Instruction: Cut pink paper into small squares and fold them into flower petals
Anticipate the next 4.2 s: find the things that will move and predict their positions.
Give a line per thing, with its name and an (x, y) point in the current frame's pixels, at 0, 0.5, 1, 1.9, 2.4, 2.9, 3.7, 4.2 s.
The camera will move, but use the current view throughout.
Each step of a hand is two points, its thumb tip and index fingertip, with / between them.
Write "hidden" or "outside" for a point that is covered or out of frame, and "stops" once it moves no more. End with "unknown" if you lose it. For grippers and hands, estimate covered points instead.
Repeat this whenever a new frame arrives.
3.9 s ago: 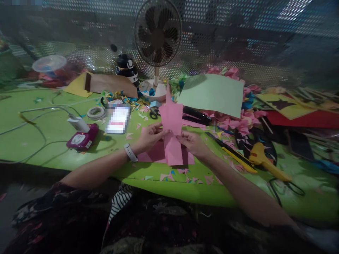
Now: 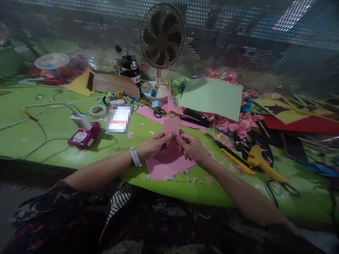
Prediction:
pink paper strip: (171, 129) (172, 128) (174, 129) (175, 130) (175, 129) (178, 135) (181, 144) (189, 139)
left hand: (174, 133)/(172, 139) (173, 132)/(175, 138) (174, 134)/(178, 136) (180, 143)/(183, 139) (178, 137)/(182, 137) (179, 141)/(181, 145) (183, 150)/(180, 156) (185, 152)/(179, 150)
right hand: (173, 138)/(179, 146) (175, 137)/(179, 146) (178, 136)/(177, 145) (178, 134)/(178, 144) (178, 135)/(178, 145) (183, 128)/(179, 131) (180, 130)/(173, 141) (195, 121)/(182, 134)

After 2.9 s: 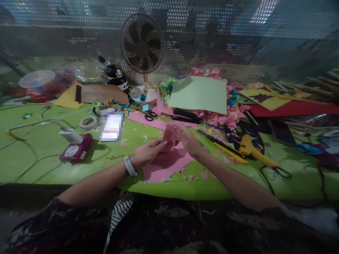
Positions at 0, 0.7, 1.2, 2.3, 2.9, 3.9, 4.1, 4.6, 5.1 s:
pink paper strip: (169, 136) (173, 144) (180, 138) (166, 126) (168, 124) (153, 122) stops
yellow utility knife: (225, 147) (225, 147) (225, 147) (225, 147) (225, 147) (223, 146) (219, 145) (187, 136) (183, 138)
left hand: (170, 141)/(174, 145) (175, 149)/(174, 156) (177, 151)/(172, 150) (169, 140)/(168, 138) (165, 140)/(162, 131) (155, 124)/(149, 127) (155, 123)/(148, 126) (155, 124)/(146, 130) (156, 126)/(147, 130)
right hand: (172, 128)/(169, 132) (170, 130)/(165, 142) (182, 120)/(173, 134) (170, 140)/(172, 146) (172, 138)/(176, 143) (214, 141)/(217, 139) (209, 140)/(209, 138) (182, 134)/(179, 130) (179, 137)/(175, 133)

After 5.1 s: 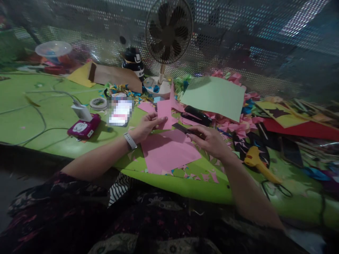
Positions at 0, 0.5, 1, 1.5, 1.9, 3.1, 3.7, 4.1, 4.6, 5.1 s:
pink paper strip: (165, 114) (166, 115) (168, 120) (170, 121) (170, 120) (173, 129) (177, 130) (176, 127) stops
yellow utility knife: (195, 135) (195, 137) (191, 139) (190, 140) (188, 141) (225, 148) stops
left hand: (168, 118)/(157, 122) (169, 119)/(161, 122) (172, 124)/(167, 126) (174, 125)/(168, 128) (174, 126)/(169, 128) (176, 132)/(170, 130) (173, 121)/(170, 132) (173, 124)/(174, 127) (177, 132)/(178, 130) (177, 131)/(178, 129)
right hand: (188, 134)/(185, 129) (188, 135)/(184, 131) (183, 138)/(177, 134) (183, 141)/(178, 139) (178, 142)/(174, 141) (181, 133)/(173, 132) (186, 132)/(178, 129) (180, 132)/(180, 134) stops

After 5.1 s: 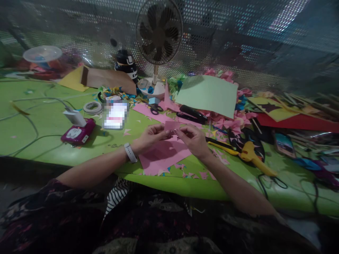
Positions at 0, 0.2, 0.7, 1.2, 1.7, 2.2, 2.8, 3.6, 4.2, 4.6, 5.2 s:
pink paper strip: (172, 128) (171, 128) (174, 132) (173, 133) (169, 133) (175, 134) (173, 132) (166, 125) (166, 125) stops
yellow utility knife: (220, 145) (220, 145) (220, 145) (220, 145) (220, 145) (220, 145) (220, 145) (208, 137) (200, 132) (196, 133) (192, 137)
left hand: (172, 131)/(174, 130) (172, 131)/(173, 130) (175, 135)/(173, 136) (177, 139)/(174, 143) (175, 140)/(173, 143) (171, 136)/(169, 138) (173, 135)/(168, 138) (166, 122)/(159, 128) (166, 123)/(162, 128) (168, 124)/(164, 129) (170, 125)/(163, 132)
right hand: (175, 131)/(176, 135) (174, 131)/(177, 135) (179, 128)/(180, 131) (175, 132)/(180, 139) (172, 136)/(179, 143) (179, 130)/(184, 138) (176, 139)/(177, 142) unknown

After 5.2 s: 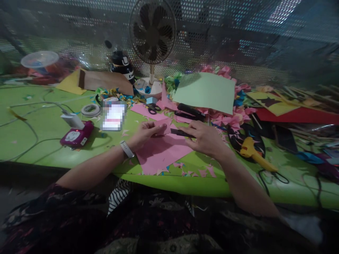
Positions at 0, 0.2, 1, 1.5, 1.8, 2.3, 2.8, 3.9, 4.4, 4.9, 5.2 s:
pink paper strip: (163, 126) (163, 126) (164, 127) (161, 124) (165, 128) (171, 133) (191, 129) (191, 124) stops
yellow utility knife: (190, 135) (189, 135) (182, 138) (201, 137) (205, 136) (213, 141) stops
small pink paper piece: (163, 145) (163, 145) (163, 145) (163, 145) (163, 145) (163, 145) (163, 145) (160, 146) (167, 136) (169, 130) (169, 130)
left hand: (166, 125)/(161, 131) (166, 124)/(159, 131) (169, 124)/(160, 132) (164, 122)/(158, 128) (169, 127)/(164, 132) (174, 138)/(168, 141) (170, 136)/(168, 139) (163, 123)/(162, 126) (165, 120)/(162, 132) (165, 124)/(167, 131) (171, 134)/(170, 136)
right hand: (186, 136)/(177, 128) (186, 136)/(177, 128) (182, 140)/(174, 134) (196, 141)/(193, 141) (188, 135)/(187, 131) (173, 132)/(176, 135) (192, 128)/(194, 125) (164, 151)/(159, 146) (175, 138)/(163, 136) (172, 131)/(174, 134) (171, 131)/(175, 135)

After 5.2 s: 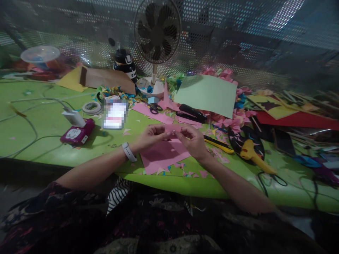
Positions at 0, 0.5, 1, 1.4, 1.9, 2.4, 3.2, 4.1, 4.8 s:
yellow utility knife: (216, 144) (216, 144) (216, 144) (216, 144) (216, 144) (216, 144) (211, 129) (196, 127) (196, 128)
small pink paper piece: (173, 131) (173, 132) (175, 134) (173, 135) (171, 131) (175, 131) (166, 124) stops
left hand: (174, 134)/(172, 136) (173, 133)/(175, 135) (174, 135)/(174, 136) (176, 142)/(175, 139) (173, 138)/(172, 135) (170, 130)/(169, 126) (165, 120)/(160, 126) stops
right hand: (174, 132)/(177, 135) (174, 132)/(178, 136) (177, 129)/(179, 132) (175, 130)/(179, 136) (172, 135)/(178, 140) (175, 133)/(180, 139) (203, 134)/(196, 129) (190, 130)/(188, 119) (190, 130)/(189, 120)

